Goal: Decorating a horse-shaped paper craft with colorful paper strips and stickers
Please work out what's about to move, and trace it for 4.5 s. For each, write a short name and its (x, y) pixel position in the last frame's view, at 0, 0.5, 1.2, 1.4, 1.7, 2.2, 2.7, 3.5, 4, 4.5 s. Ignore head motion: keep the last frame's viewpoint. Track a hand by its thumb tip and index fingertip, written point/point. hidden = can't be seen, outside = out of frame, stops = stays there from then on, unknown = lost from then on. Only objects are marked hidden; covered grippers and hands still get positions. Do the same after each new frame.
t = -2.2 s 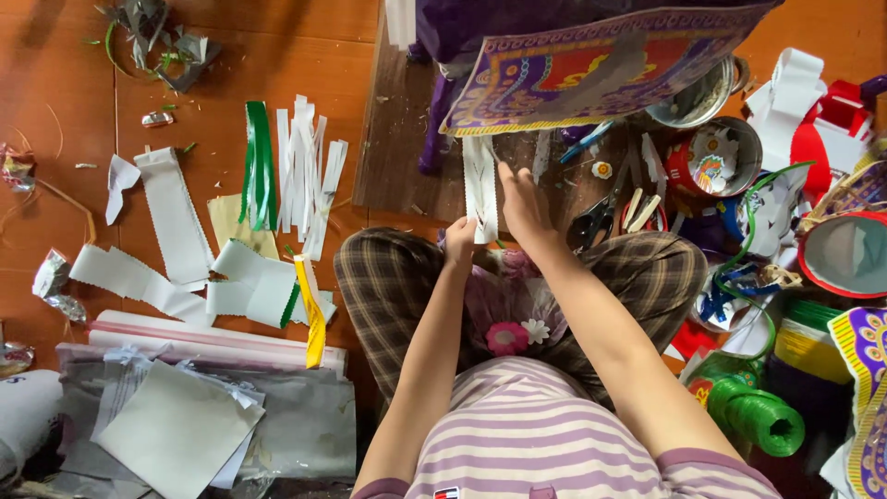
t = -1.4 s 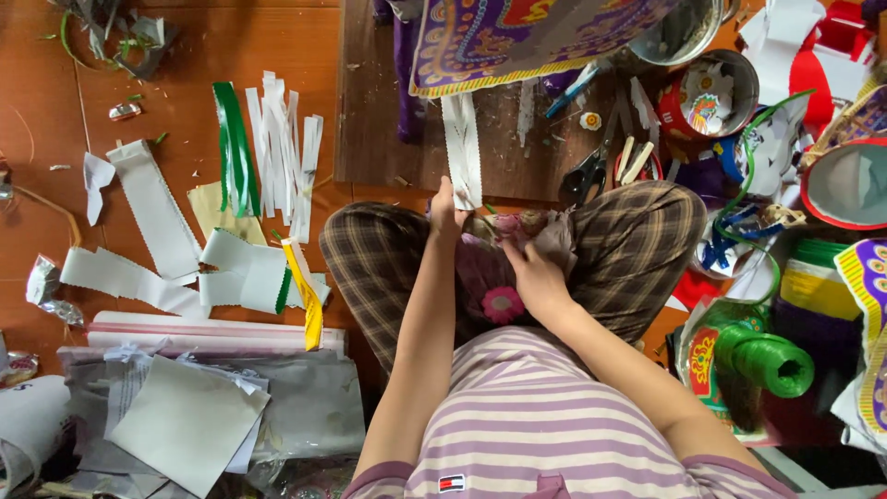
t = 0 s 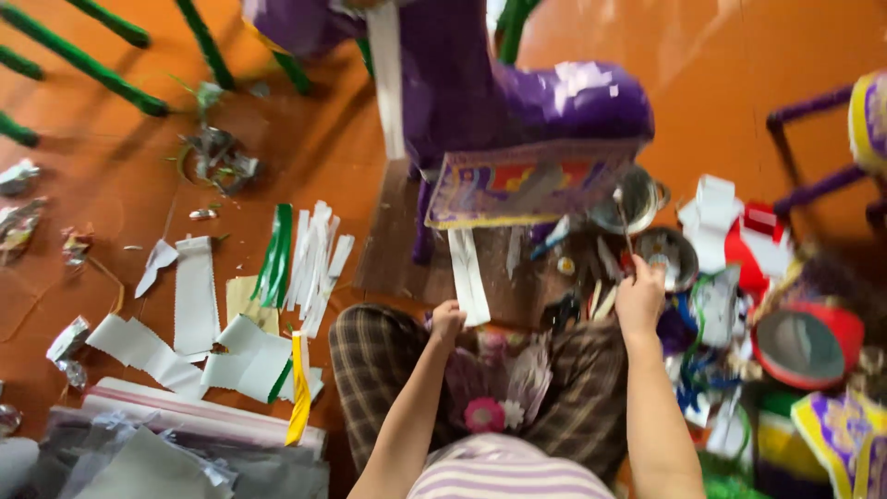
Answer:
yellow serrated paper mane with white backing: (468, 274) (482, 309) (519, 284) (530, 244) (605, 37) outside outside outside outside outside
thin glue applicator stick: (625, 229) (644, 215) stops
left hand: (469, 312)/(467, 298) (477, 324)/(480, 315) (465, 351)/(465, 320) (430, 304)/(414, 250) (413, 121)/(377, 47) outside outside outside outside outside
right hand: (631, 279)/(633, 255) (501, 330)/(493, 324) (598, 245)/(590, 234) (653, 231)/(643, 212) (816, 2)/outside outside outside outside outside outside

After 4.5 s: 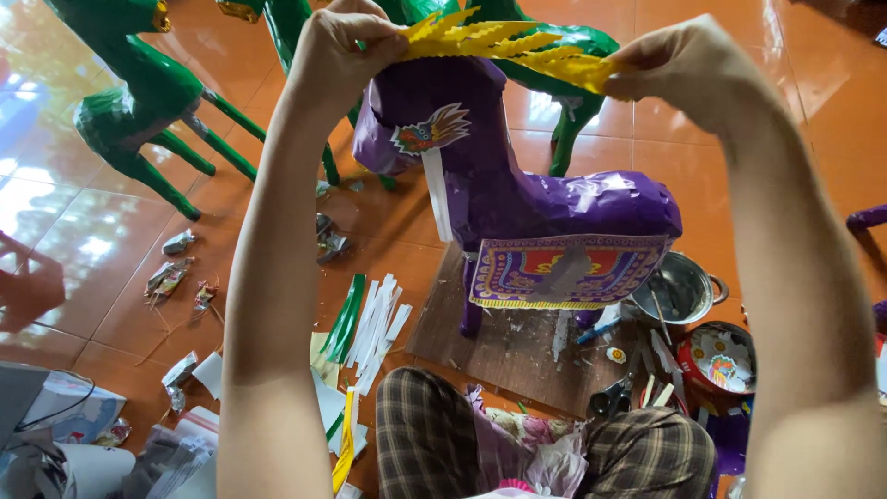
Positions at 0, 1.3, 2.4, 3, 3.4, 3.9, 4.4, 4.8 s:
purple paper horse: (538, 215) (538, 215) (538, 215) (538, 215) (538, 215) (538, 215) (538, 215) (570, 217)
yellow serrated paper mane with white backing: (506, 44) (481, 71) (475, 71) (463, 62) (461, 60) (474, 64) (506, 109) (506, 109)
left hand: (406, 41)/(408, 34) (392, 48)/(392, 41) (390, 48)/(388, 39) (386, 48)/(385, 46) (387, 41)/(390, 30) (389, 49)/(394, 34) (338, 239)/(349, 243) (472, 341)/(450, 309)
right hand: (608, 87)/(610, 66) (531, 153)/(532, 137) (507, 160)/(510, 140) (498, 150)/(503, 131) (563, 231)/(568, 213) (681, 397)/(663, 381) (711, 412)/(695, 388) (667, 431)/(673, 408)

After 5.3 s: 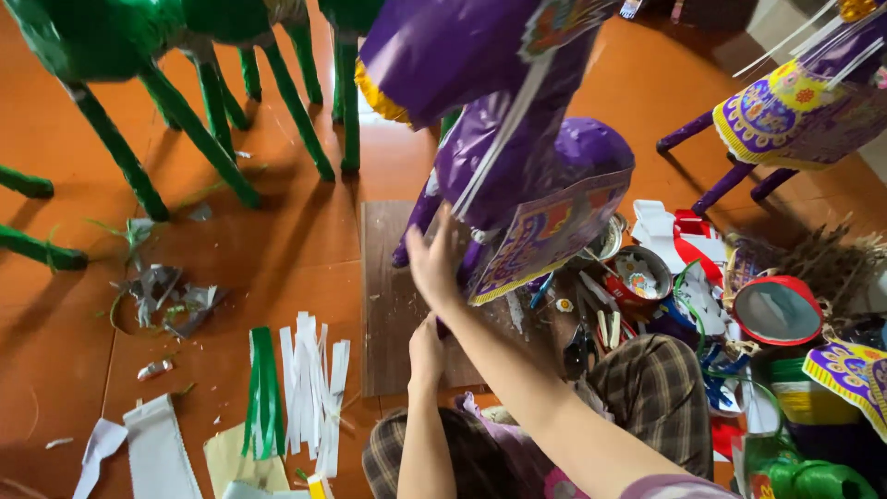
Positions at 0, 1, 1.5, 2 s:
purple paper horse: (534, 173) (443, 219) (468, 227) (439, 245)
left hand: (436, 337)/(445, 320) (415, 339)/(354, 322) (429, 347)/(406, 341) (432, 370)/(398, 363)
right hand: (397, 237)/(423, 196) (530, 280)/(518, 236) (545, 255)/(565, 230) (589, 278)/(596, 263)

